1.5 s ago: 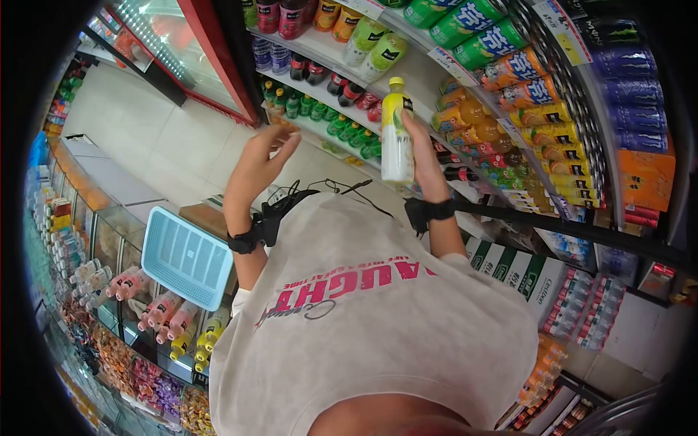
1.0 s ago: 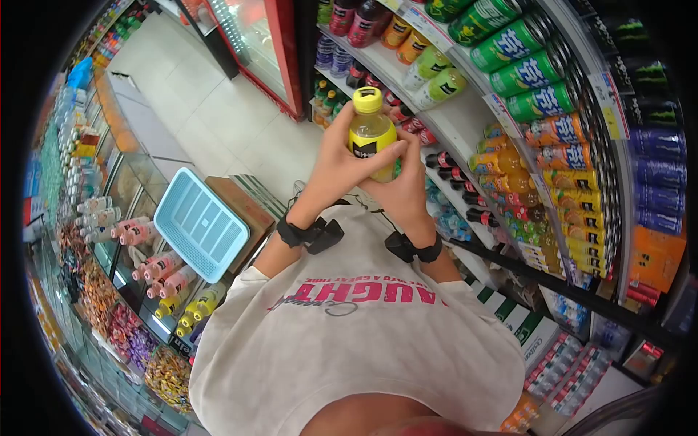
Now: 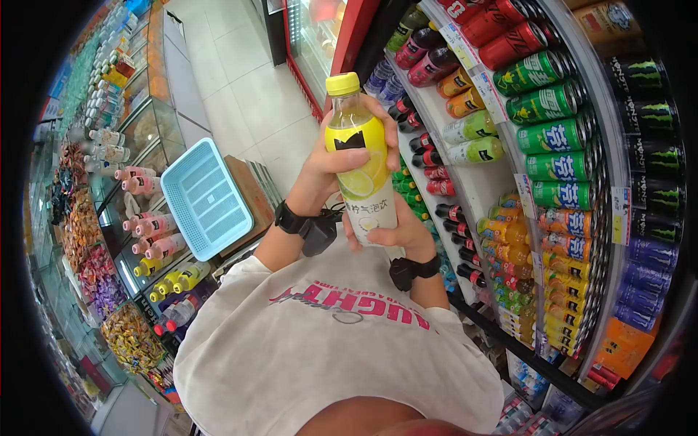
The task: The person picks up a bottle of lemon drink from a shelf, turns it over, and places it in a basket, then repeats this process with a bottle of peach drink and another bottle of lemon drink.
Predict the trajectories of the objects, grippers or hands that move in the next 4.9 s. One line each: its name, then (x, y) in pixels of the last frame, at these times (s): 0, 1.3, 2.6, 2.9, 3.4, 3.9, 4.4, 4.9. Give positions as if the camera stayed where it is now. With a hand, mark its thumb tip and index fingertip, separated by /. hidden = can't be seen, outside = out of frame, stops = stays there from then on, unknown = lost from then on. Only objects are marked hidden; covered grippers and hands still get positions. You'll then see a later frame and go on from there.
yellow lemon drink bottle: (360, 161) (343, 90) (274, 46) (219, 51) (87, 143) (87, 230) (122, 240) (131, 240)
left hand: (360, 157)/(382, 108) (360, 66)/(348, 46) (249, 23)/(246, 21) (194, 47)/(192, 42) (84, 153)/(80, 161) (83, 233)/(81, 244) (119, 240)/(115, 248) (129, 241)/(125, 246)
right hand: (369, 240)/(345, 205) (338, 147)/(365, 105) (324, 54)/(317, 54) (255, 43)/(246, 54) (203, 81)/(206, 85) (215, 92)/(216, 95) stops

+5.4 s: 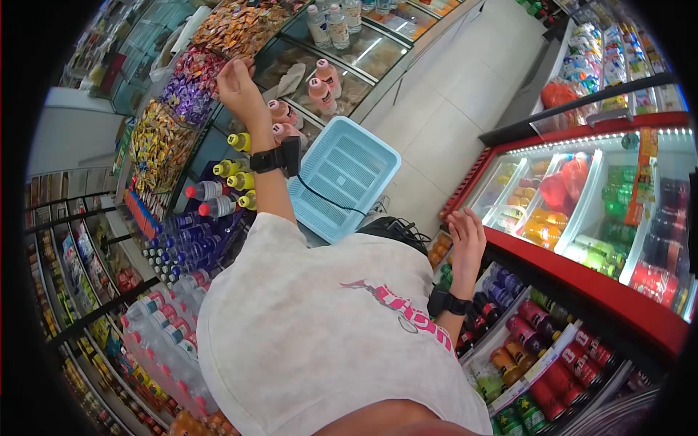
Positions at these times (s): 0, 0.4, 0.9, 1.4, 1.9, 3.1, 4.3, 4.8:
yellow lemon drink bottle: hidden hidden hidden hidden hidden hidden (422, 404) (429, 378)
left hand: (238, 64)/(237, 60) (336, 76)/(363, 76) (492, 271)/(493, 277) (482, 349)/(481, 351) (470, 351)/(472, 353) (398, 346)/(405, 347) (416, 417)/(435, 401) (434, 396)/(444, 379)
right hand: (471, 218)/(465, 208) (488, 286)/(487, 274) (474, 376)/(476, 367) (456, 395)/(459, 389) (454, 397)/(456, 397) (485, 396)/(477, 404) (393, 408)/(418, 405) (385, 386)/(398, 372)

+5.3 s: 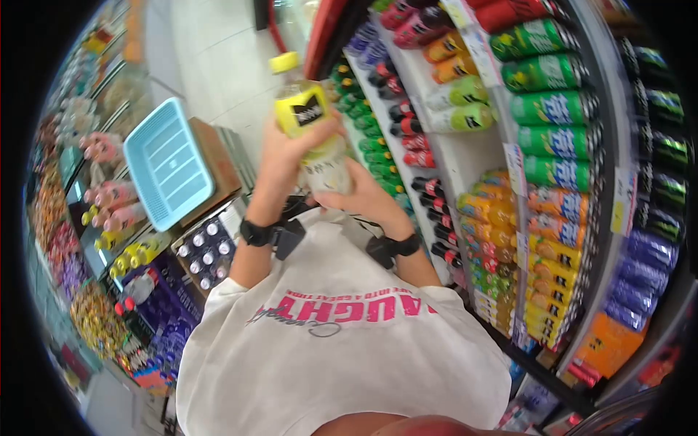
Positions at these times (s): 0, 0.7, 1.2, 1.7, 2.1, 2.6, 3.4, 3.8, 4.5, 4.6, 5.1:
yellow lemon drink bottle: (311, 129) (324, 150) (334, 239) (385, 248) (401, 215) (315, 115) (182, 52) (196, 24) (98, 83) (98, 87) (100, 96)
left hand: (333, 124)/(322, 92) (337, 128)/(320, 112) (322, 205)/(323, 181) (419, 258)/(395, 223) (431, 239)/(426, 189) (342, 148)/(345, 77) (150, 37)/(187, 27) (203, 19)/(182, 15) (104, 75)/(87, 90) (104, 80)/(88, 94) (105, 90)/(92, 105)
right hand: (320, 199)/(315, 173) (378, 194)/(363, 179) (372, 272)/(357, 242) (363, 275)/(372, 239) (367, 251)/(380, 213) (318, 174)/(347, 124) (217, 101)/(220, 70) (237, 47)/(231, 16) outside outside outside

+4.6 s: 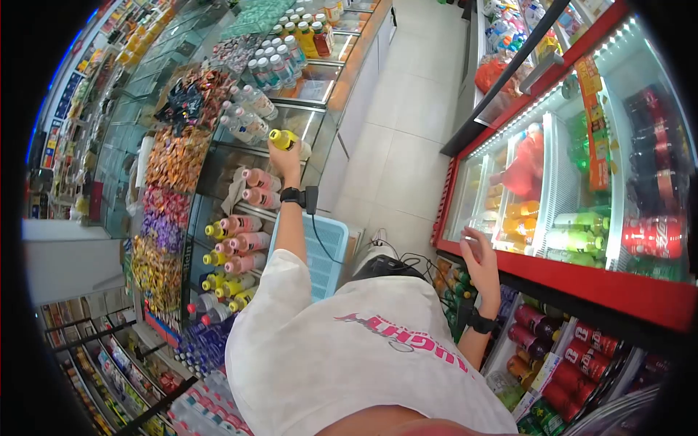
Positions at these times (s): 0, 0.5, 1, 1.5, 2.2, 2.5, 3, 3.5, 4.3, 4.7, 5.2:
left hand: (299, 140)/(276, 134) (295, 135)/(274, 131) (311, 150)/(282, 147) (403, 262)/(400, 248) (448, 384)/(459, 381) (443, 386)/(451, 379) (448, 388)/(452, 385) (485, 395)/(501, 374) (495, 388)/(510, 375) stops
right hand: (463, 244)/(466, 230) (450, 236)/(453, 225) (471, 271)/(477, 258) (474, 386)/(477, 376) (493, 414)/(494, 408) (481, 417)/(488, 415) (483, 402)/(496, 410) (480, 409)/(491, 416) (481, 406)/(493, 412) (487, 397)/(498, 404) (486, 396)/(495, 408)

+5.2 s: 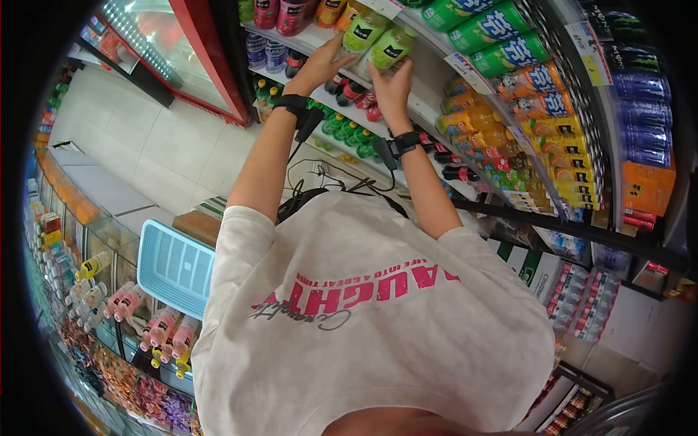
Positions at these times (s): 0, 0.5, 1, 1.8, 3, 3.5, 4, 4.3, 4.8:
left hand: (356, 57)/(350, 29) (276, 96)/(277, 87) (447, 291)/(408, 261) (463, 216)/(463, 204) (295, 189)/(298, 197) (289, 202)/(294, 211) (201, 235)/(213, 241) (163, 248)/(174, 252) (130, 262)/(138, 267)
right hand: (369, 66)/(398, 55) (374, 119)/(373, 115) (361, 129)/(358, 124) (358, 151)/(351, 142) (382, 212)/(377, 198) (365, 221)/(355, 210) (375, 237)/(377, 222) (264, 363)/(276, 364) (125, 387)/(89, 379)

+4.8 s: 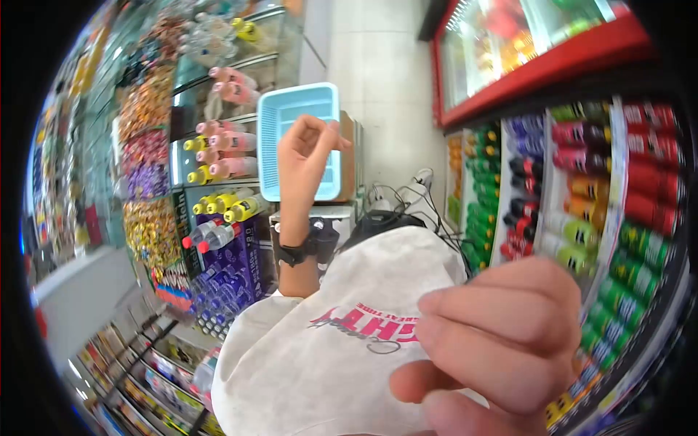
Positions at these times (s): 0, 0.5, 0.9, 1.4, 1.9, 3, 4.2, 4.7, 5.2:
pink peach drink bottle: (236, 93) (236, 93) (236, 93) (235, 93) (236, 93) (548, 192) (559, 316) (562, 311) (562, 319)
left hand: (335, 124)/(333, 136) (277, 127)/(282, 132) (249, 103)/(241, 109) (250, 84)/(228, 101) (244, 84)/(229, 94) (531, 208)/(567, 166) (561, 322)/(574, 318) (560, 314)/(571, 313) (557, 326)/(568, 323)
right hand: (382, 366)/(424, 380) (536, 108)/(538, 104) (517, 40)/(504, 38) unknown

